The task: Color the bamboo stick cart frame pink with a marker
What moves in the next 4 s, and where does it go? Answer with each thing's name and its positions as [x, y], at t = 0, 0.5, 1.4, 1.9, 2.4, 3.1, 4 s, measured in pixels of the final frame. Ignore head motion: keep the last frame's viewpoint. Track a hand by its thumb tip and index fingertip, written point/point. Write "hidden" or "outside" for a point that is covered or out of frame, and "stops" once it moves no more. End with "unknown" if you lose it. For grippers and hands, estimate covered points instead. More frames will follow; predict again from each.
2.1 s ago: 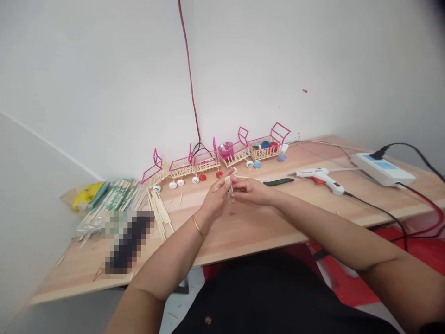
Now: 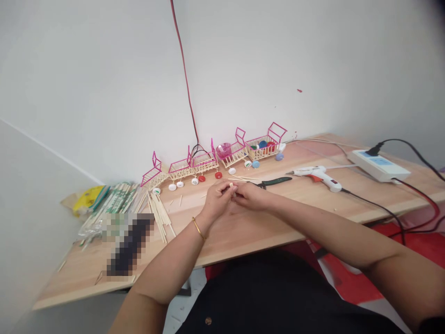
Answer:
left hand: [236, 187]/[237, 192] [237, 187]/[238, 193] [236, 189]/[235, 188] [235, 188]/[235, 193] [230, 184]/[230, 190] [229, 180]/[226, 186] [228, 182]/[228, 181]
right hand: [231, 198]/[231, 200] [231, 197]/[236, 203] [231, 199]/[237, 206] [230, 199]/[236, 204] [231, 202]/[235, 201] [230, 195]/[230, 198] [231, 192]/[230, 196]

